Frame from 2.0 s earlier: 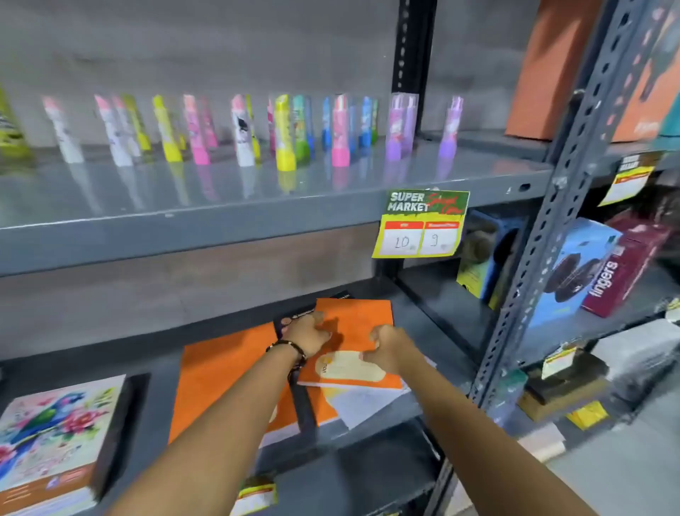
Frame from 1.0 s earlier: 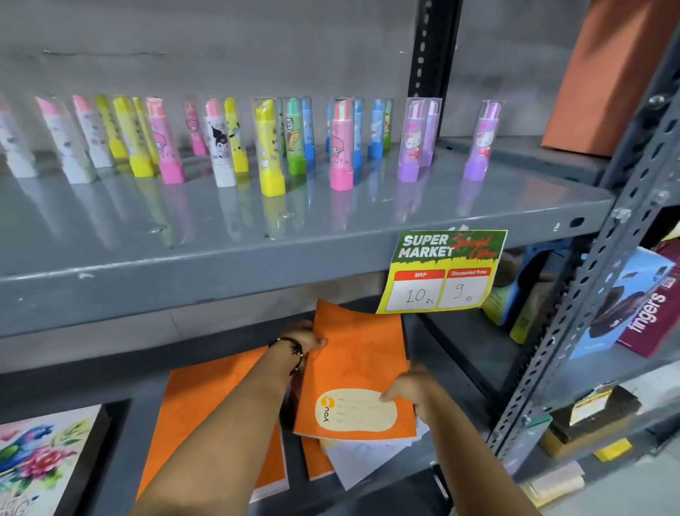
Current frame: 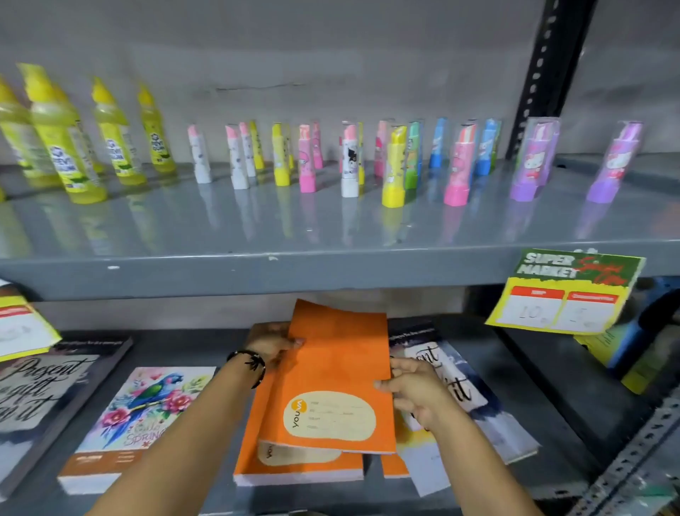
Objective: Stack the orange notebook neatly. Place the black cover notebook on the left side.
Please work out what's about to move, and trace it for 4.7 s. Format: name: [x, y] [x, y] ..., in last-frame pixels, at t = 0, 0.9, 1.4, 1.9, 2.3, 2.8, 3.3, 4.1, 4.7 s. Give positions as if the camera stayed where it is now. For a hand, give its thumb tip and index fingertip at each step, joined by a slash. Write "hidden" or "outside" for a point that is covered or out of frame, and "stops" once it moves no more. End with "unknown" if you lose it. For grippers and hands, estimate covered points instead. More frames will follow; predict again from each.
orange notebook: [331, 378] [303, 404] stops
black cover "Present is a gift" notebook: [455, 392] [455, 392] [430, 402] [434, 398] [439, 380] [416, 375] [242, 380] outside outside
left hand: [306, 344]/[304, 330] [269, 369]/[263, 356] [413, 374]/[381, 342] [385, 359]/[373, 346] [376, 337]/[377, 310] [355, 319]/[351, 299] [188, 341]/[189, 321] outside outside
right hand: [376, 392]/[371, 371] [349, 395]/[366, 370] [448, 409]/[476, 388] [467, 416]/[487, 413] [489, 419]/[495, 400] [468, 410]/[469, 390] [303, 418]/[301, 396] [9, 453]/[36, 427] outside/[27, 434]

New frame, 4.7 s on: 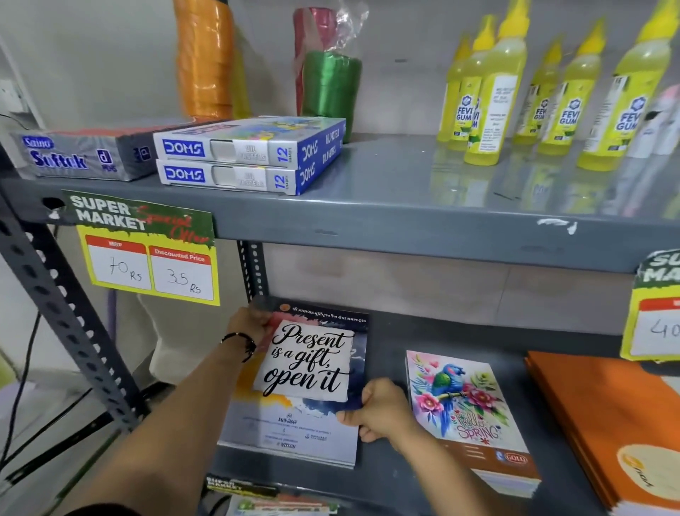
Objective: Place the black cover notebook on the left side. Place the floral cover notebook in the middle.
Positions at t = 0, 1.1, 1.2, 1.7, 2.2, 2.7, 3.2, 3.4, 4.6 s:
black cover "Present is a gift" notebook: [304, 378] [317, 374] stops
floral cover notebook: outside outside outside outside outside outside outside outside [454, 402]
left hand: [268, 327]/[271, 321] [544, 322]/[519, 318] [627, 336]/[624, 327] outside outside outside outside outside [431, 371]/[420, 373]
right hand: [336, 417]/[364, 404] [639, 386]/[638, 373] outside outside outside outside outside outside [514, 454]/[516, 437]

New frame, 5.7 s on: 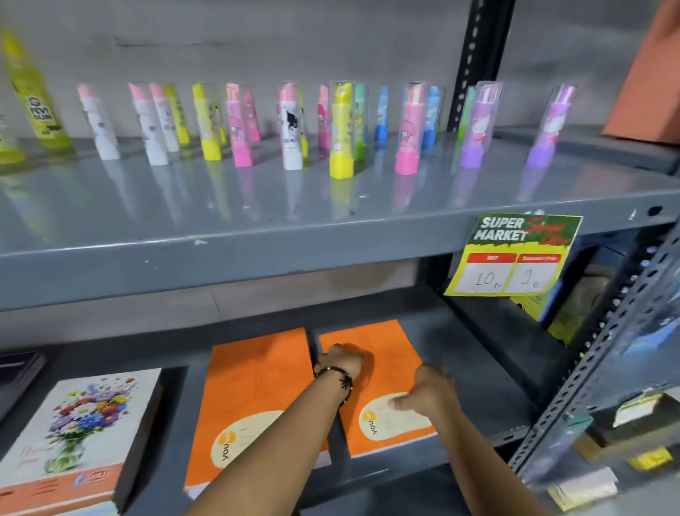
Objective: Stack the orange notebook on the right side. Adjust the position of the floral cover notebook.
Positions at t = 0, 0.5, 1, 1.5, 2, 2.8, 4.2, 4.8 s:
orange notebook: [380, 383] [392, 377] [367, 342] [284, 381] [266, 393] stops
left hand: [367, 356]/[345, 352] [354, 352]/[358, 351] [325, 330]/[320, 311] [242, 359]/[243, 348] [217, 381]/[218, 374] [225, 404]/[212, 418] [210, 484]/[199, 462] [123, 421]/[119, 401]
right hand: [383, 402]/[416, 378] [393, 399]/[437, 365] [412, 359]/[402, 329] [324, 398]/[321, 375] [297, 409]/[298, 389] [290, 409]/[295, 401] [301, 469]/[316, 440] [266, 396]/[270, 390]

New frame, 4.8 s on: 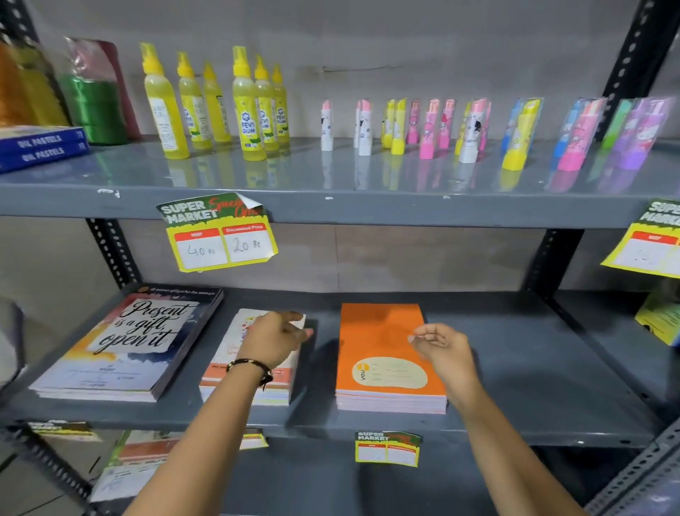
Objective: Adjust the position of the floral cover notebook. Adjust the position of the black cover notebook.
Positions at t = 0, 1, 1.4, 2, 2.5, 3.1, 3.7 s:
floral cover notebook: [246, 349] [262, 348] [261, 350] [261, 349] [252, 348] stops
left hand: [310, 333]/[301, 322] [218, 397]/[227, 357] [219, 392]/[225, 359] [219, 392]/[225, 361] [169, 337]/[177, 322] [64, 372]/[62, 349] [58, 387]/[57, 361]
right hand: [408, 340]/[413, 335] [263, 395]/[282, 360] [268, 396]/[284, 362] [270, 399]/[288, 367] [277, 339]/[275, 331] [148, 368]/[173, 343] [129, 396]/[160, 363]

